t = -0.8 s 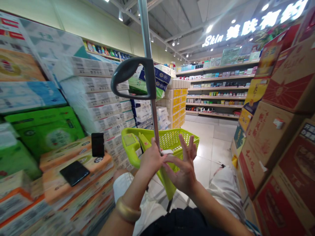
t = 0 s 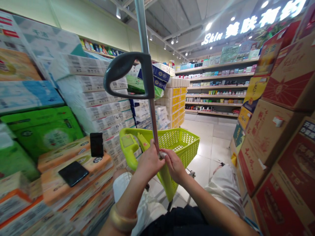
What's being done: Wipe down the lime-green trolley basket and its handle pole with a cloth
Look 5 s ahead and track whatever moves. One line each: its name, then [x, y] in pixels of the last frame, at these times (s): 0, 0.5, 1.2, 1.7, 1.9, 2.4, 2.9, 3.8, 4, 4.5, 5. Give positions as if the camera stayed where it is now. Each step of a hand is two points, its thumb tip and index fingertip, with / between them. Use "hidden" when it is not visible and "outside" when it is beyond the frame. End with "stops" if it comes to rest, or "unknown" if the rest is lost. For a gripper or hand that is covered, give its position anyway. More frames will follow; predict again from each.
small white cloth: [163, 154] [163, 157] [165, 157] [163, 154] [165, 154] [166, 154] [168, 150] [171, 150] [171, 150] [171, 151] hidden
left hand: [163, 158]/[157, 143] [160, 158]/[158, 146] [158, 157]/[158, 148] [159, 157]/[159, 149] [159, 157]/[159, 149] [157, 156]/[159, 147] [157, 152]/[158, 144] [159, 149]/[160, 141] [159, 148]/[159, 140] stops
right hand: [165, 156]/[160, 151] [165, 163]/[160, 154] [167, 161]/[162, 154] [162, 157]/[159, 158] [166, 156]/[162, 155] [167, 156]/[162, 153] [169, 154]/[165, 149] [172, 154]/[168, 148] [172, 154]/[168, 148] [172, 154]/[168, 147] [163, 156]/[158, 147]

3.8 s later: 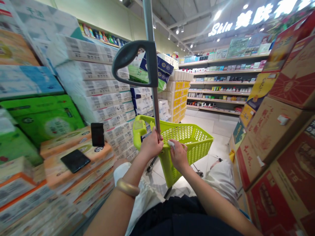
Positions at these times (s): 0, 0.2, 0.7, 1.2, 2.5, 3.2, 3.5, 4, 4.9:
small white cloth: [171, 144] [171, 144] [171, 144] hidden [170, 145] [173, 146] [164, 146] [166, 146] [173, 144]
left hand: [160, 141]/[161, 134] [160, 141]/[160, 133] [159, 141]/[159, 133] [158, 141]/[158, 132] [157, 141]/[157, 133] [154, 142]/[155, 132] [153, 141]/[153, 131] stops
right hand: [172, 148]/[169, 141] [172, 147]/[168, 141] [172, 148]/[168, 141] [163, 149]/[159, 140] [170, 149]/[166, 142] [174, 149]/[169, 143] [165, 150]/[160, 143] [167, 150]/[162, 143] [173, 148]/[168, 142]

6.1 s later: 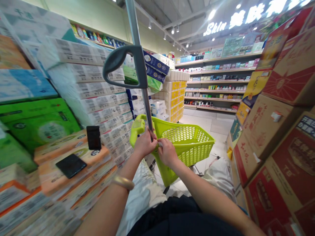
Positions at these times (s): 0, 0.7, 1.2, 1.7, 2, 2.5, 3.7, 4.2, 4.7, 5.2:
small white cloth: [160, 144] [166, 146] [167, 147] [167, 147] [175, 147] [169, 148] [166, 142] [166, 142] [167, 143] [172, 143]
left hand: [154, 139]/[153, 131] [164, 150]/[166, 140] [164, 152]/[163, 148] [164, 153]/[164, 148] [164, 154]/[164, 149] [163, 153]/[163, 148] [163, 147]/[163, 144] stops
right hand: [162, 148]/[157, 142] [166, 149]/[162, 144] [167, 150]/[163, 144] [168, 151]/[164, 145] [175, 149]/[171, 144] [170, 150]/[166, 144] [169, 146]/[165, 140] [169, 145]/[166, 140] [169, 146]/[165, 140] [172, 146]/[169, 141]

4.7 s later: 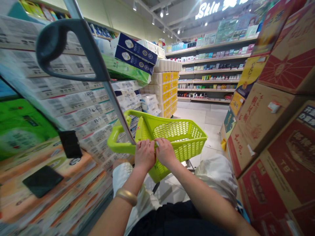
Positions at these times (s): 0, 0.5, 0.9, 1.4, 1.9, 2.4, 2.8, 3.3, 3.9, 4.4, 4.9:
small white cloth: [157, 144] [162, 143] [169, 142] [169, 143] [168, 143] [167, 143] [162, 144] [174, 142] [177, 143] [174, 144] [172, 146]
left hand: [153, 150]/[153, 146] [154, 150]/[154, 146] [153, 151]/[154, 146] [153, 152]/[154, 146] [154, 152]/[155, 146] [154, 152]/[156, 146] [154, 152]/[155, 146] [150, 149]/[152, 140] [166, 155]/[169, 141] [165, 156]/[167, 141] [163, 157]/[165, 141]
right hand: [159, 147]/[155, 141] [163, 147]/[160, 141] [168, 146]/[165, 140] [169, 146]/[165, 140] [168, 146]/[164, 141] [167, 147]/[163, 141] [163, 147]/[159, 142] [174, 145]/[171, 140] [178, 146]/[174, 140] [176, 148]/[171, 142] [174, 150]/[170, 143]

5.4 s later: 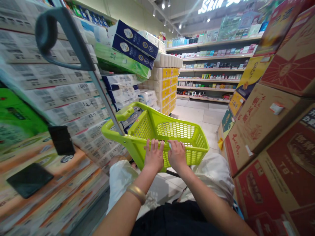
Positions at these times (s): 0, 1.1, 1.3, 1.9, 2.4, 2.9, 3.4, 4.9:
small white cloth: [170, 145] [170, 144] [165, 146] [169, 145] [169, 145] [167, 145] [173, 145] [180, 145]
right hand: [172, 149]/[168, 142] [171, 148]/[167, 142] [167, 149]/[163, 142] [171, 149]/[167, 142] [171, 149]/[167, 142] [169, 149]/[165, 142] [175, 149]/[171, 142] [181, 149]/[177, 142]

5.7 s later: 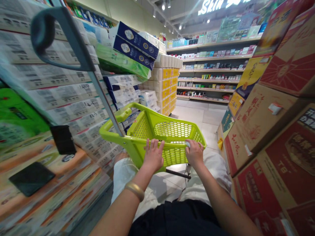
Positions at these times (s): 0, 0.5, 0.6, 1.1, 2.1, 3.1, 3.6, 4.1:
small white cloth: [188, 144] [193, 144] [192, 144] [194, 148] [168, 145] [180, 156] [162, 154] [188, 156]
left hand: [161, 157]/[163, 142] [158, 153]/[161, 138] [159, 152]/[161, 138] [170, 157]/[174, 142] [164, 157]/[166, 143] [157, 157]/[164, 148] [155, 162]/[162, 153] [163, 157]/[168, 147]
right hand: [188, 147]/[185, 141] [193, 147]/[190, 141] [192, 148]/[190, 142] [194, 151]/[190, 144] [171, 149]/[168, 143] [181, 160]/[177, 153] [166, 159]/[162, 154] [191, 160]/[186, 153]

